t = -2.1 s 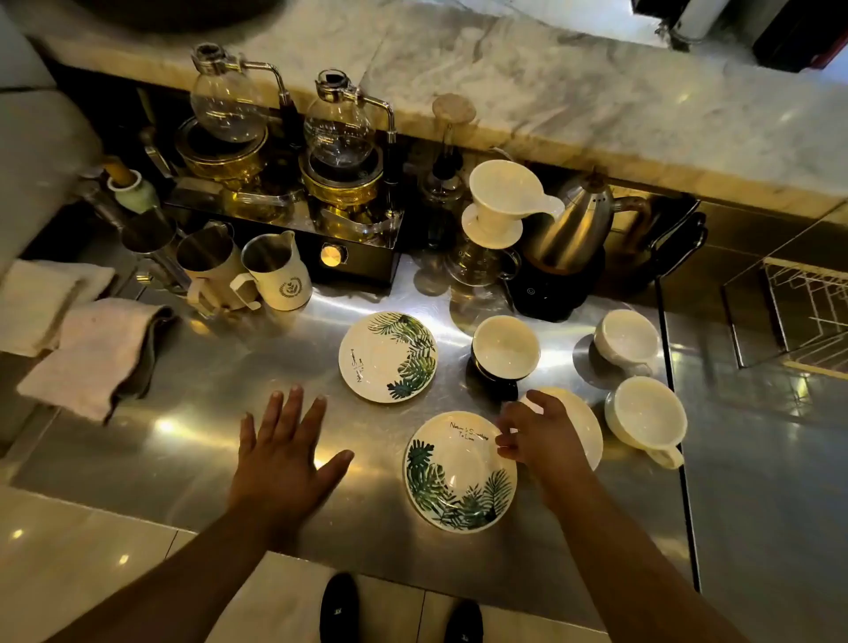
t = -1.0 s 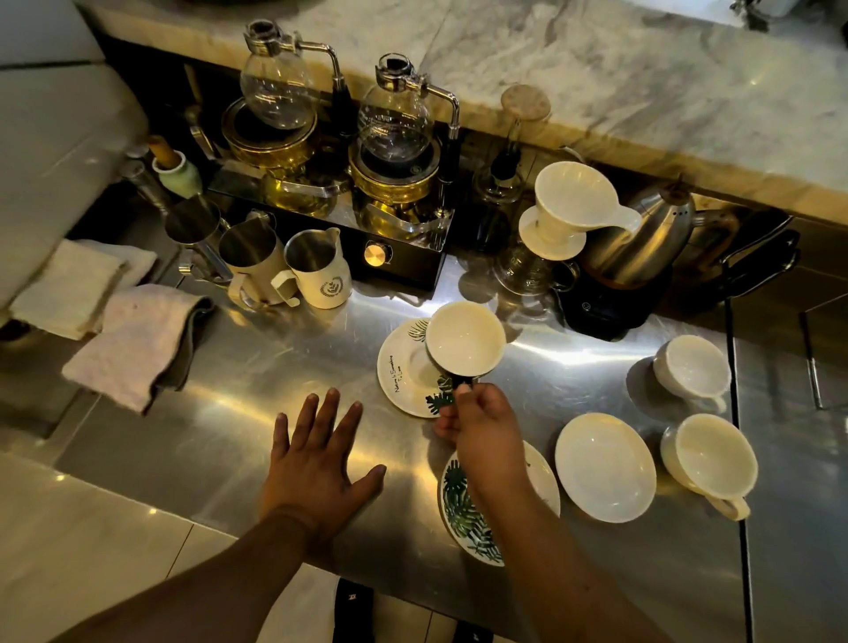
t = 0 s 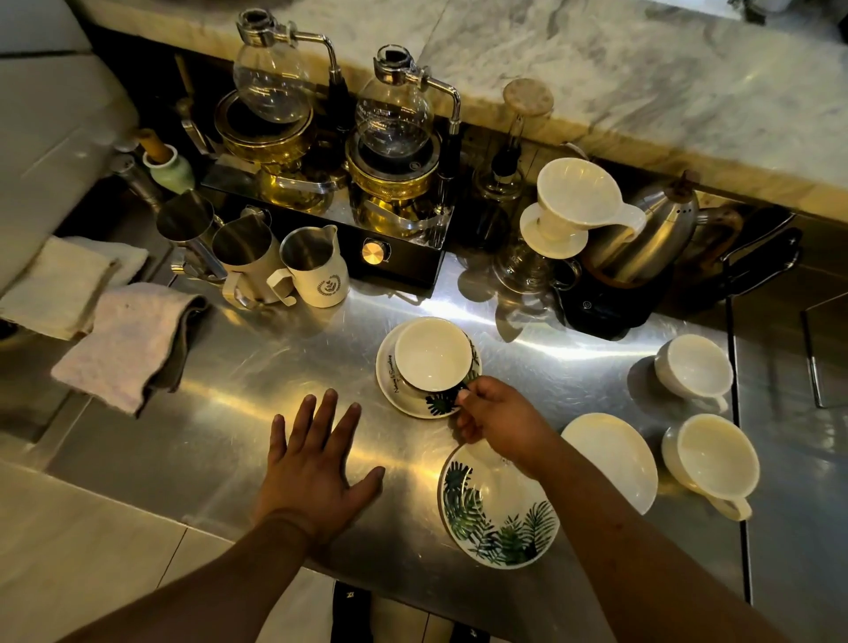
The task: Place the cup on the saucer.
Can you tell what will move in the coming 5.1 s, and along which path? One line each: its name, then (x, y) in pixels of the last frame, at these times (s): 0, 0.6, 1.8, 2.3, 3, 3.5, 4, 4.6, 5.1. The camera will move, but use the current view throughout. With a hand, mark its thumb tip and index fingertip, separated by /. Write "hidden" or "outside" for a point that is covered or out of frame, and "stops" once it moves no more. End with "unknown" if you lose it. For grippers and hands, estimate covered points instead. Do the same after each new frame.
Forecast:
large white cup: (713, 459) (713, 459) (710, 456) (704, 456) (519, 495) (506, 494) stops
right hand: (463, 393)/(457, 405) (561, 395)/(580, 375) (717, 504)/(721, 503) (707, 514)/(692, 523) (547, 554)/(540, 570) (534, 550)/(526, 544) (535, 553)/(527, 544) (593, 512)/(588, 515) (706, 422)/(735, 417)

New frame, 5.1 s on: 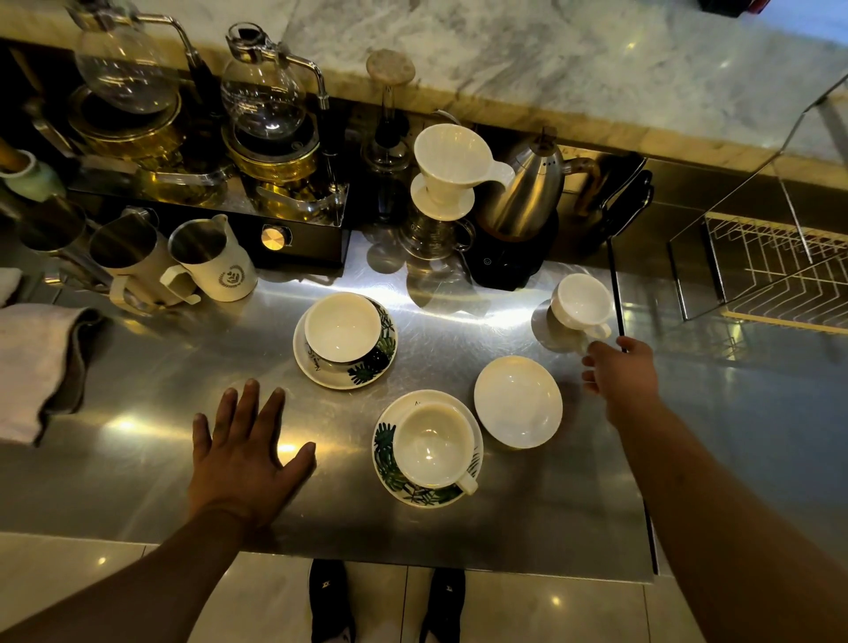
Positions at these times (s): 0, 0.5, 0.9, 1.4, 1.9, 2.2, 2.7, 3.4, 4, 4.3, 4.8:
small white cup: (582, 302) (577, 302) (573, 302) (563, 327) (543, 378) (532, 391) stops
right hand: (592, 346)/(616, 338) (588, 338)/(588, 337) (572, 333)/(568, 335) (573, 365)/(561, 369) (557, 422)/(545, 423) (549, 435)/(535, 437) (543, 439)/(530, 438) (540, 433)/(531, 435) (544, 434)/(537, 434) (544, 434)/(543, 428) (516, 457)/(520, 440)

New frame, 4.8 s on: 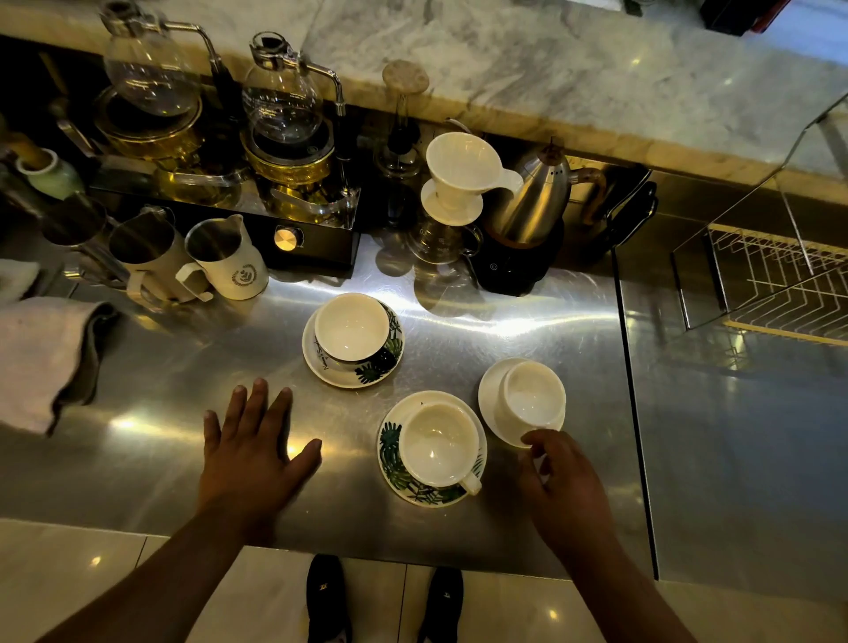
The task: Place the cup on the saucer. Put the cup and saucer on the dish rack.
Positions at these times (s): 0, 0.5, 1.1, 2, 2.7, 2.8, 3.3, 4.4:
large white cup: (439, 444) (439, 444) (437, 445) (493, 423) (777, 491) (834, 509) outside outside
leaf-patterned saucer: (432, 448) (432, 448) (432, 451) (476, 442) (752, 515) (808, 533) outside outside
left hand: (314, 439)/(283, 387) (379, 463)/(363, 419) (398, 463)/(390, 412) (422, 459)/(431, 389) (699, 529)/(709, 455) (751, 544)/(759, 469) outside/(847, 424) outside
right hand: (519, 458)/(524, 441) (483, 466)/(482, 446) (484, 465)/(476, 440) (551, 475)/(546, 446) outside/(836, 524) outside outside outside

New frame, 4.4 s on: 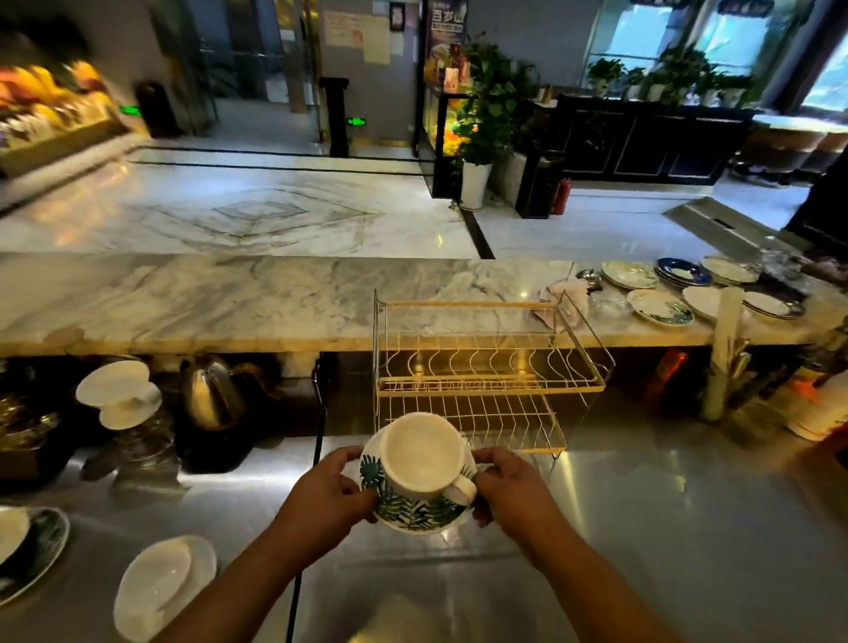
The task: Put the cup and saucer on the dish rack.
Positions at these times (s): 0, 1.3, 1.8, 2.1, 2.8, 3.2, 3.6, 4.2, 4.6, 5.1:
large white cup: (423, 455) (492, 333) (488, 329) (486, 328) (483, 331) (488, 326) (490, 323) (489, 324) (466, 318) (444, 311)
leaf-patterned saucer: (417, 477) (487, 352) (483, 346) (482, 346) (480, 348) (485, 342) (486, 338) (485, 340) (464, 333) (441, 326)
left hand: (382, 495)/(368, 450) (459, 357)/(450, 331) (462, 349)/(450, 327) (459, 349)/(446, 327) (462, 352)/(449, 331) (471, 357)/(456, 332) (495, 383)/(474, 343) (496, 389)/(473, 342) (484, 377)/(442, 334) (481, 371)/(436, 335)
right hand: (474, 474)/(469, 461) (535, 344)/(528, 341) (528, 338)/(520, 334) (526, 338)/(518, 334) (524, 340)/(516, 336) (536, 338)/(524, 325) (536, 357)/(525, 332) (536, 364)/(519, 341) (509, 362)/(494, 334) (484, 355)/(470, 326)

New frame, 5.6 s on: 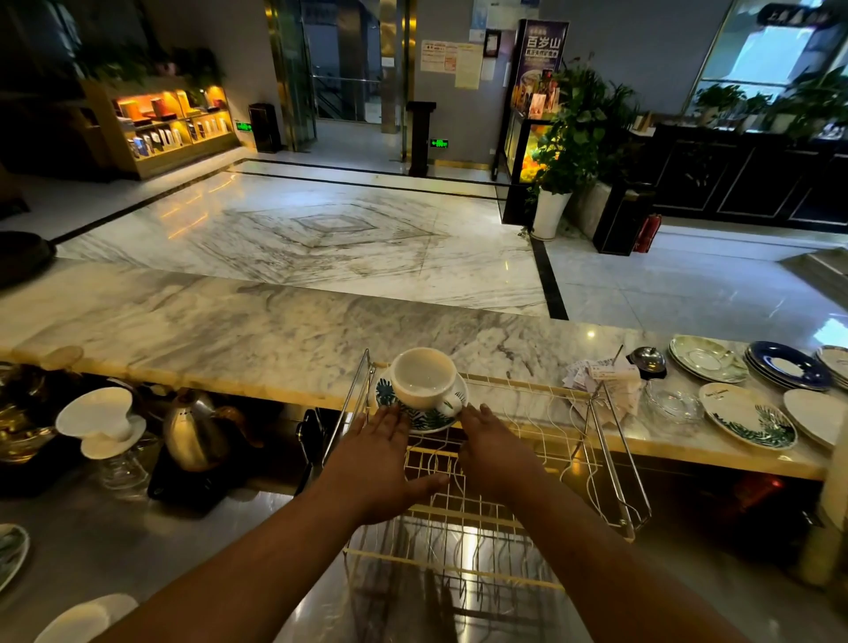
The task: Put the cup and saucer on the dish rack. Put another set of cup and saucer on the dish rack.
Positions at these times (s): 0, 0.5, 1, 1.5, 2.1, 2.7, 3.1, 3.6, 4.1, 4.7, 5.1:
dark cup with white interior: hidden hidden hidden outside outside outside outside outside outside (13, 541) (151, 594)
leaf-patterned saucer: (9, 554) (9, 554) (9, 554) (9, 554) (9, 554) (9, 554) (9, 554) outside outside (87, 545) (208, 583)
left hand: (444, 473)/(406, 409) (439, 492)/(417, 424) (380, 608)/(389, 519) outside outside outside outside outside outside outside outside/(97, 579)
right hand: (463, 444)/(459, 397) (450, 462)/(466, 411) (403, 583)/(425, 516) outside/(245, 633) outside outside outside outside outside (57, 580)/(91, 541) outside/(232, 598)

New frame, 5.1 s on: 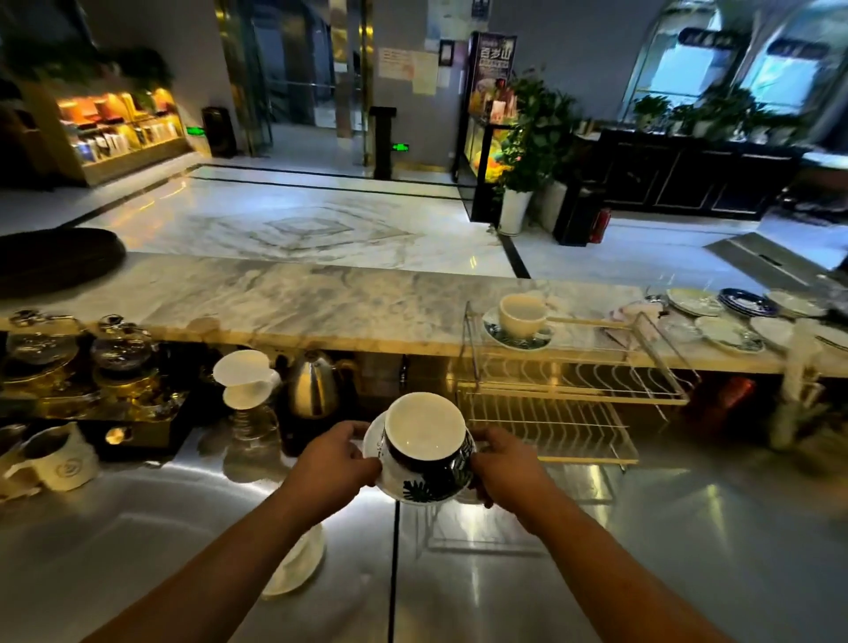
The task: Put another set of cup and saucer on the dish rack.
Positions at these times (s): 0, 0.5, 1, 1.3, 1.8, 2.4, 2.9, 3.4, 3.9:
dark cup with white interior: (427, 435) (550, 430) (584, 393) (603, 378) (605, 357) (595, 354) (607, 348) (612, 346) (621, 337)
leaf-patterned saucer: (421, 452) (543, 446) (574, 409) (593, 393) (600, 371) (591, 367) (602, 361) (607, 359) (616, 349)
left hand: (385, 471)/(380, 434) (510, 460)/(494, 423) (544, 410)/(536, 381) (560, 396)/(552, 368) (580, 379)/(569, 353) (575, 367)/(563, 347) (594, 389)/(581, 361) (615, 419)/(596, 365) (625, 401)/(601, 354)
right hand: (479, 459)/(472, 437) (601, 457)/(587, 434) (625, 420)/(617, 403) (640, 402)/(632, 389) (641, 371)/(631, 359) (633, 370)/(618, 356) (646, 389)/(635, 369) (642, 413)/(631, 376) (642, 393)/(637, 363)

